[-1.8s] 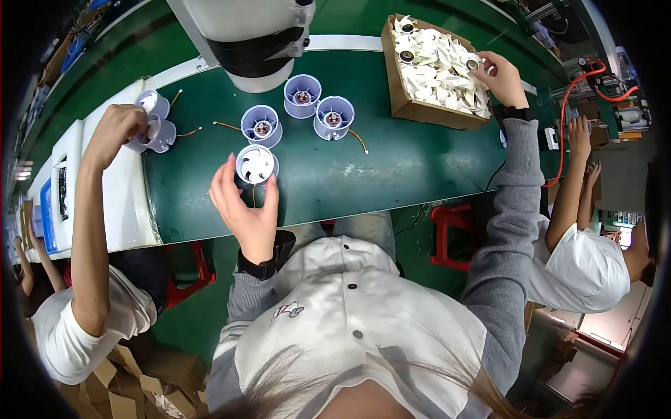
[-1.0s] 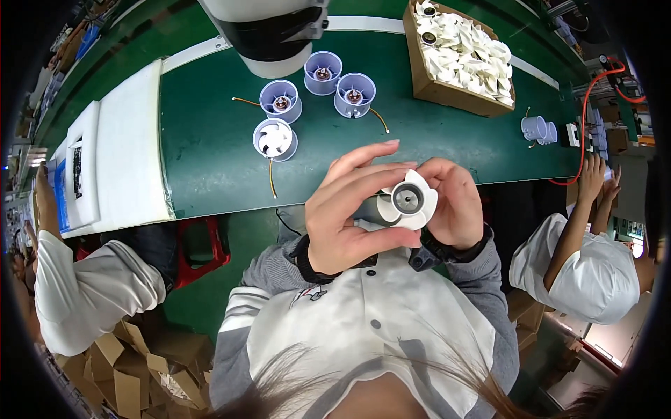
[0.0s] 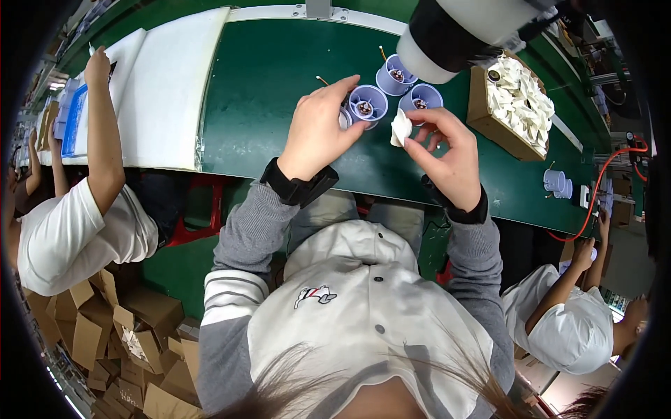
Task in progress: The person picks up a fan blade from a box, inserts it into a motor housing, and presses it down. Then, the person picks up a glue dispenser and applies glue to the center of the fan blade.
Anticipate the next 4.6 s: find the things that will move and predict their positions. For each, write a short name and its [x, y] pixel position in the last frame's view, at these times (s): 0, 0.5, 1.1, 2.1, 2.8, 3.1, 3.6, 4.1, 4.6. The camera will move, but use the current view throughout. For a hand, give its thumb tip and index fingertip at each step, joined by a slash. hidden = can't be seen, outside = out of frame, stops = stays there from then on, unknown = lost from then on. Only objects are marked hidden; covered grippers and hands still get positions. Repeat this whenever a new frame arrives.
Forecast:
lavender motor housing: [344, 118] [346, 134] [284, 114] [258, 104] stops
lavender motor housing: [366, 106] [371, 126] [317, 104] [290, 80] stops
lavender motor housing: [395, 75] [395, 75] [395, 75] [395, 75] [395, 75] [395, 75] [360, 102] [365, 153] [367, 152]
white fan blade: [401, 128] [371, 127] [316, 103] [288, 77] stops
white fan blade: hidden hidden hidden [480, 202] [454, 178] [487, 157] [453, 166] [370, 150] [370, 149]
left hand: [364, 125]/[353, 75] [365, 145]/[367, 98] [307, 124]/[305, 85] [462, 230]/[483, 173] [447, 205]/[455, 151] [394, 116]/[376, 79] [373, 120]/[354, 87] [378, 169]/[367, 129] [377, 169]/[367, 128]
right hand: [405, 144]/[407, 117] [381, 135]/[378, 123] [504, 115]/[504, 108] [484, 207]/[472, 190] [457, 194]/[443, 160] [489, 174]/[470, 148] [456, 177]/[451, 150] [385, 156]/[378, 140] [379, 155]/[376, 139]

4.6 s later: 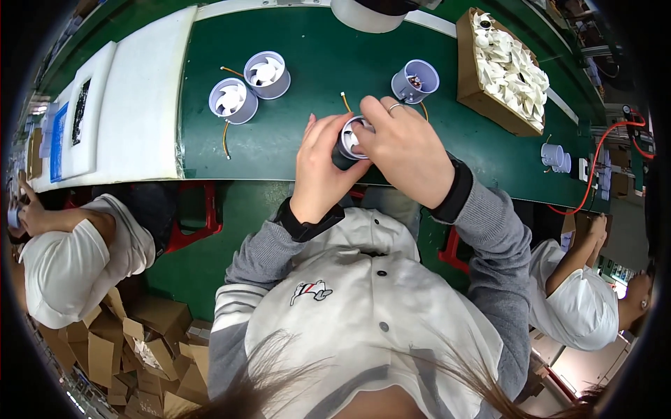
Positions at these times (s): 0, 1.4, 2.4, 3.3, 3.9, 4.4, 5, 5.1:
lavender motor housing: [353, 140] [300, 89] stops
lavender motor housing: [415, 82] [389, 139] [387, 142] [386, 144] [340, 138] [268, 101] [219, 84] [219, 84]
white fan blade: [356, 137] [299, 87] stops
white fan blade: hidden hidden [480, 156] [389, 143] [340, 136] [285, 110] [223, 85] [214, 82]
left hand: [366, 157]/[352, 114] [395, 159]/[386, 109] [394, 158]/[375, 118] [398, 159]/[380, 121] [340, 153]/[324, 112] [295, 123]/[313, 81] [250, 102]/[252, 68] [280, 114]/[281, 85]
right hand: [367, 142]/[362, 126] [493, 69]/[501, 57] [489, 162]/[476, 128] [393, 146]/[398, 143] [418, 163]/[412, 147] [435, 174]/[434, 158] [557, 156]/[568, 156] [556, 154]/[564, 153]

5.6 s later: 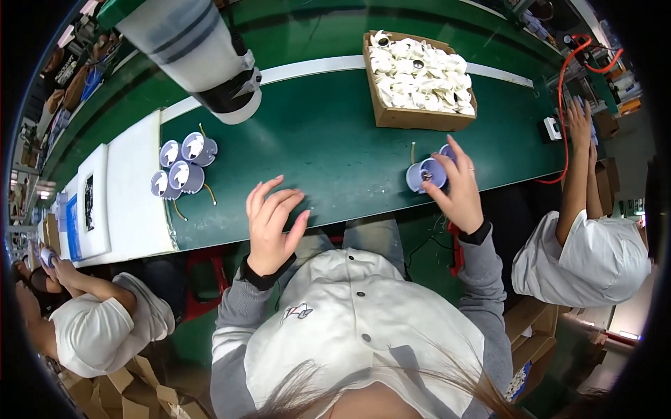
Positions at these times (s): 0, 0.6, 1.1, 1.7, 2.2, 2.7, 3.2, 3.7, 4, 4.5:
lavender motor housing: [425, 175] [274, 189] stops
lavender motor housing: [447, 157] [296, 170] stops
glue dispenser bottle with black tape: [228, 90] [228, 90] [252, 100] [306, 143] [321, 138] [324, 133] [325, 130] [325, 129] [328, 125] [337, 98]
left hand: [305, 214]/[300, 196] [275, 194]/[228, 157] [206, 94]/[211, 17] [253, 145]/[257, 64] [271, 145]/[275, 82] [276, 144]/[282, 86] [280, 141]/[288, 85] [281, 140]/[293, 83] [282, 141]/[293, 83] [279, 133]/[294, 69]
right hand: [428, 180]/[437, 154] [294, 169]/[290, 115] [257, 99]/[251, 51] [329, 166]/[333, 96] [337, 161]/[347, 94] [338, 158]/[348, 94] [339, 159]/[347, 90] [337, 159]/[345, 90] [347, 154]/[349, 89] [365, 120]/[361, 64]

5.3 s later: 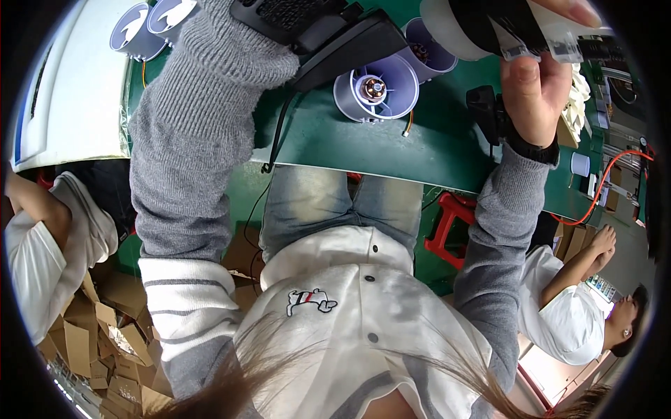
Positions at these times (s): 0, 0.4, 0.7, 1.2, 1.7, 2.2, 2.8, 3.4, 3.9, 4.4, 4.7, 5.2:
lavender motor housing: [375, 89] [375, 89] [375, 89] [375, 89] [375, 89] [375, 89] [363, 114] [354, 114] [351, 110] [357, 108] [354, 110] [360, 111]
white fan blade: hidden hidden hidden hidden hidden hidden hidden [416, 148] [362, 107] [430, 115] [373, 116] [366, 111]
glue dispenser bottle with black tape: [495, 23] [499, 25] [501, 27] [509, 28] outside hidden hidden hidden hidden hidden hidden hidden
right hand: [526, 79]/[527, 3] [535, 84]/[535, 15] [530, 77]/[529, 5] [547, 82]/[542, 15] [554, 81]/[554, 69] [522, 44]/[525, 36] [533, 73]/[534, 65] [447, 148]/[446, 119] [382, 115]/[369, 90] [467, 112]/[421, 78] [397, 125]/[389, 96] [384, 120]/[379, 102]

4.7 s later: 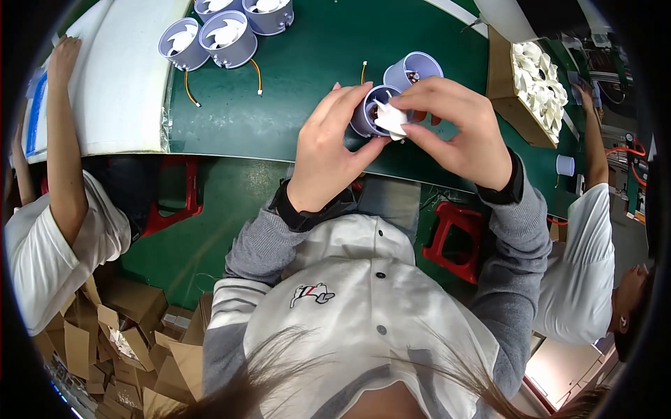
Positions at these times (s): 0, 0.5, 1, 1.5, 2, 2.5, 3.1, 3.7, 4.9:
lavender motor housing: [374, 112] [377, 114] [300, 68] [277, 58] stops
lavender motor housing: [413, 73] [413, 73] [413, 73] [416, 89] [412, 112] [412, 115] [413, 118] [413, 114] [363, 53]
white fan blade: [390, 116] [381, 114] [298, 66] [278, 52] stops
white fan blade: hidden hidden hidden hidden hidden hidden [548, 44] [514, 138] [368, 52]
left hand: [383, 135]/[371, 86] [384, 137]/[375, 89] [318, 100]/[288, 52] [413, 118]/[401, 61] [409, 134]/[397, 90] [413, 136]/[403, 91] [415, 139]/[405, 94] [413, 138]/[405, 92] [359, 75]/[340, 41]
right hand: [407, 125]/[401, 102] [395, 122]/[391, 108] [546, 87]/[548, 77] [542, 69]/[545, 63] [505, 24]/[508, 23] [501, 24]/[508, 28] [554, 54]/[552, 48] [522, 158]/[516, 115] [445, 195]/[445, 180]

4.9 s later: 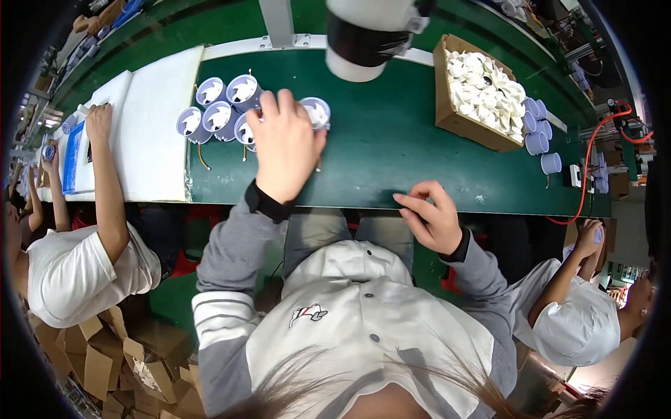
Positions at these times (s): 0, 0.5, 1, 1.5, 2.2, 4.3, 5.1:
lavender motor housing: [312, 114] [278, 99] [278, 99] [278, 99] [278, 99] hidden hidden
white fan blade: [313, 113] [276, 92] [276, 92] [276, 92] [276, 92] hidden hidden
glue dispenser bottle with black tape: [365, 42] [365, 42] [365, 42] [365, 42] [365, 42] [391, 50] [397, 56]
lavender motor housing: [550, 163] [550, 163] [540, 156] [539, 199] [416, 168] [380, 147] [380, 147]
lavender motor housing: [537, 144] [537, 144] [519, 137] [478, 145] [369, 172] [345, 147] [345, 147]
lavender motor housing: hidden [521, 122] [495, 107] [495, 156] [326, 143] [312, 134] [312, 134]
lavender motor housing: [543, 130] [543, 130] [532, 123] [534, 184] [399, 142] [363, 117] [363, 117]
lavender motor housing: [540, 109] [540, 109] [528, 103] [539, 165] [396, 109] [353, 86] [353, 86]
left hand: [313, 131]/[291, 110] [505, 214]/[517, 200] [536, 123]/[534, 102] [529, 175]/[531, 167] [394, 133]/[389, 119] [402, 33]/outside [388, 54]/[376, 24]
right hand: [402, 210]/[394, 197] [537, 151]/[556, 144] [522, 156]/[549, 137] [523, 197]/[547, 180] [389, 181]/[414, 127] [392, 72]/[392, 16] [389, 81]/[392, 38]

